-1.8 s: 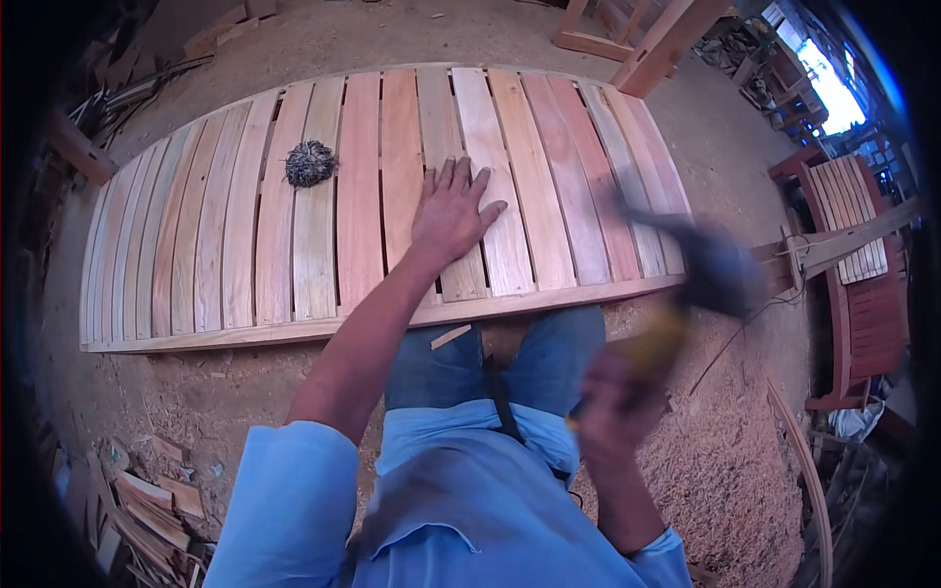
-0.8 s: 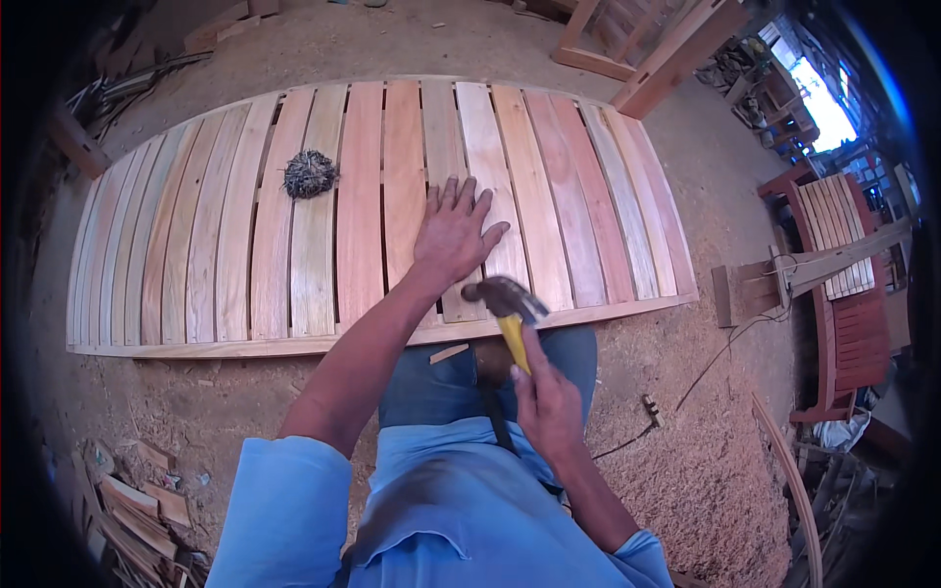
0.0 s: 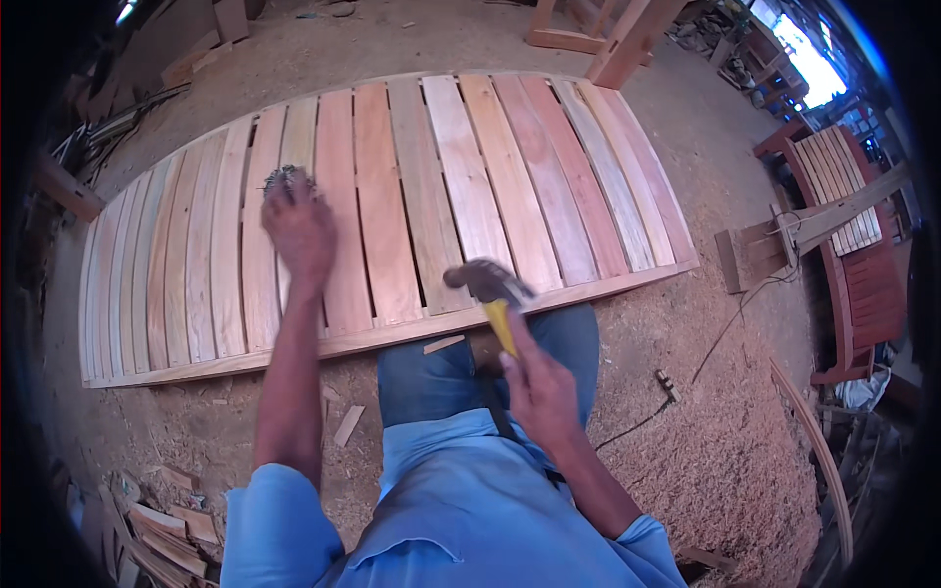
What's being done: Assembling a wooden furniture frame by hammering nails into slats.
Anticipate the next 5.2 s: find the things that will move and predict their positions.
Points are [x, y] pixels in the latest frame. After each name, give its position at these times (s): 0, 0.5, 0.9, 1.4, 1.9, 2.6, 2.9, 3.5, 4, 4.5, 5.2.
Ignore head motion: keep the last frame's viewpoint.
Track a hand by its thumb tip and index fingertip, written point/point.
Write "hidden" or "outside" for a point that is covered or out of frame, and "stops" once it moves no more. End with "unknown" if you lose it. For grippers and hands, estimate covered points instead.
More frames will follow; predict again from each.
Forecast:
claw hammer with yellow and black handle: [498, 315] [549, 319] [549, 316] [592, 313] [542, 316] [522, 311] [558, 328] [554, 318] [517, 324] [490, 324] [480, 305]
left hand: [321, 199]/[307, 170] [286, 202]/[281, 188] [278, 195]/[274, 189] [366, 247]/[367, 239] [481, 303]/[478, 296] [313, 221]/[287, 201] [291, 203]/[281, 186] [271, 203]/[268, 190] [270, 237]/[268, 222] [402, 318]/[401, 309] [374, 306]/[372, 288]
right hand: [509, 361]/[520, 311] [553, 364]/[573, 315] [555, 359]/[570, 314] [578, 353]/[595, 313] [546, 362]/[559, 313] [538, 354]/[546, 306] [544, 373]/[559, 331] [547, 366]/[570, 320] [533, 366]/[538, 324] [502, 372]/[506, 322] [495, 365]/[504, 305]

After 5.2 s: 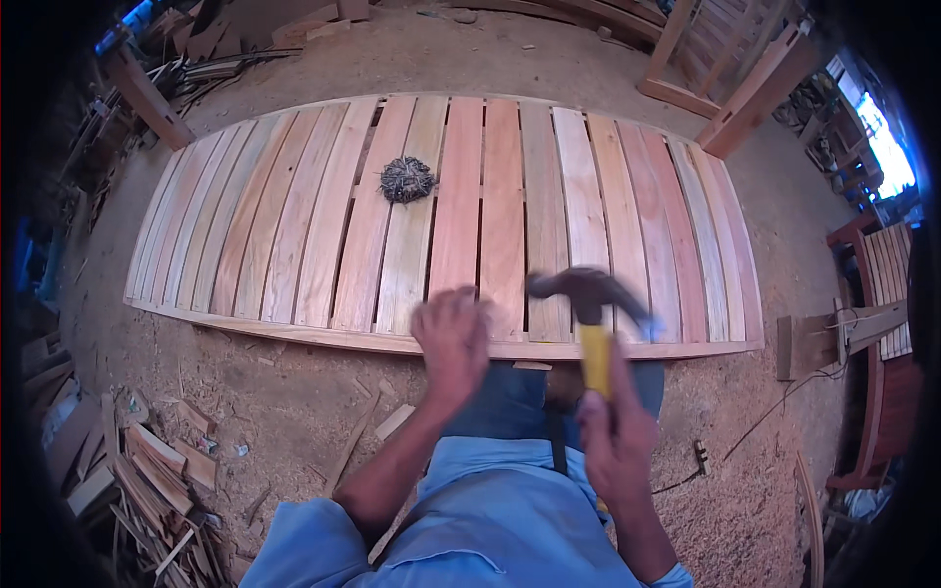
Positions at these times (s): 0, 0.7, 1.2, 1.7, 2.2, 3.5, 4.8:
claw hammer with yellow and black handle: [594, 341] [553, 358] [542, 353] [578, 381] [536, 371] [669, 311] [512, 367]
left hand: [477, 315]/[481, 297] [417, 185]/[417, 175] [392, 182]/[388, 176] [374, 227]/[379, 223] [445, 330]/[447, 321] [498, 259]/[498, 213] [496, 258]/[496, 215]
right hand: [593, 399]/[614, 346] [564, 400]/[580, 354] [552, 404]/[561, 357] [551, 408]/[562, 369] [543, 410]/[545, 365] [557, 387]/[584, 328] [503, 400]/[494, 354]

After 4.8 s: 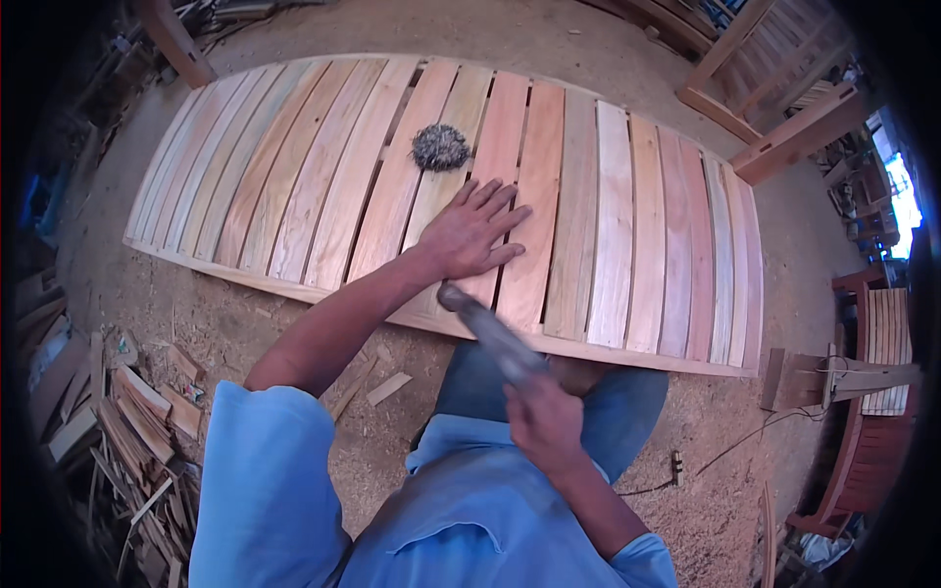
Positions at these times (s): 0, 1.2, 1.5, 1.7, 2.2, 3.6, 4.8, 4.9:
claw hammer with yellow and black handle: [510, 353] [494, 325] [507, 313] [514, 321] [545, 328] [550, 364] [531, 330] [527, 322]
round clump of nails: [440, 147] [440, 147] [443, 143] [439, 138] [264, 141] [244, 156] [229, 165] [229, 165]
left hand: [516, 246]/[522, 202] [456, 174]/[404, 125] [461, 155]/[424, 105] [458, 150]/[422, 105] [289, 150]/[265, 120] [243, 150]/[240, 142] [226, 142]/[228, 138] [222, 142]/[226, 136]
right hand: [507, 391]/[507, 346] [524, 364]/[549, 321] [509, 339]/[542, 307] [504, 335]/[539, 314] [496, 324]/[550, 310] [417, 532]/[443, 529] [468, 368]/[470, 351] [465, 368]/[469, 346]

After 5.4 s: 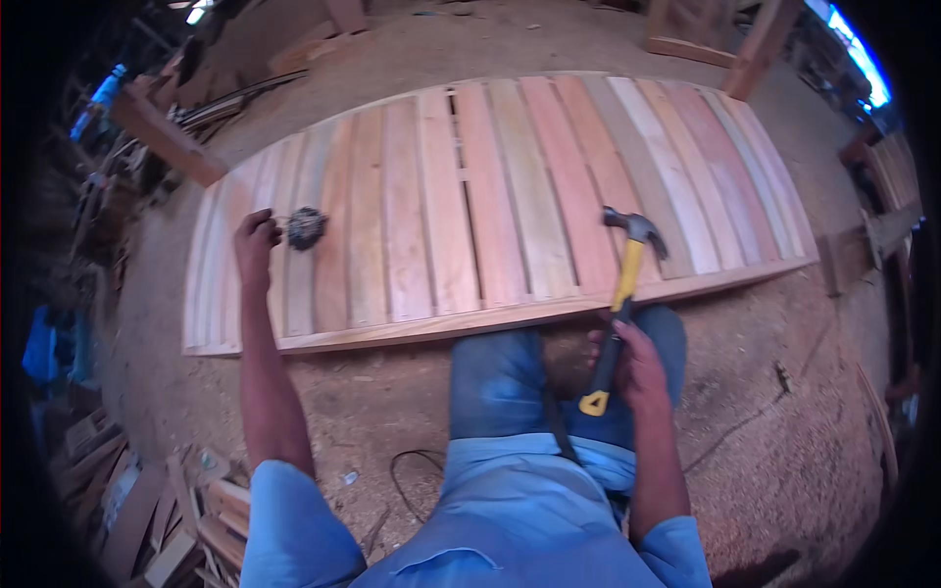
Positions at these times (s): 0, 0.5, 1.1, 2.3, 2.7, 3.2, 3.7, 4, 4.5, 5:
claw hammer with yellow and black handle: [623, 298] [663, 349] [607, 325] [615, 323] [631, 315] [625, 343] [610, 324] [609, 329] [600, 325] [602, 335]
left hand: [277, 217]/[280, 208] [504, 288]/[504, 279] [560, 298]/[559, 289] [568, 210]/[539, 171] [570, 213]/[542, 174] [573, 209]/[548, 175] [347, 230]/[334, 223] [290, 225]/[294, 230] [292, 224]/[290, 217] [298, 225]/[297, 218]
right hand: [622, 324]/[610, 315] [642, 366]/[647, 356] [620, 355]/[641, 306] [612, 357]/[636, 306] [606, 353]/[629, 301] [600, 366]/[613, 327] [597, 361]/[601, 319] stops

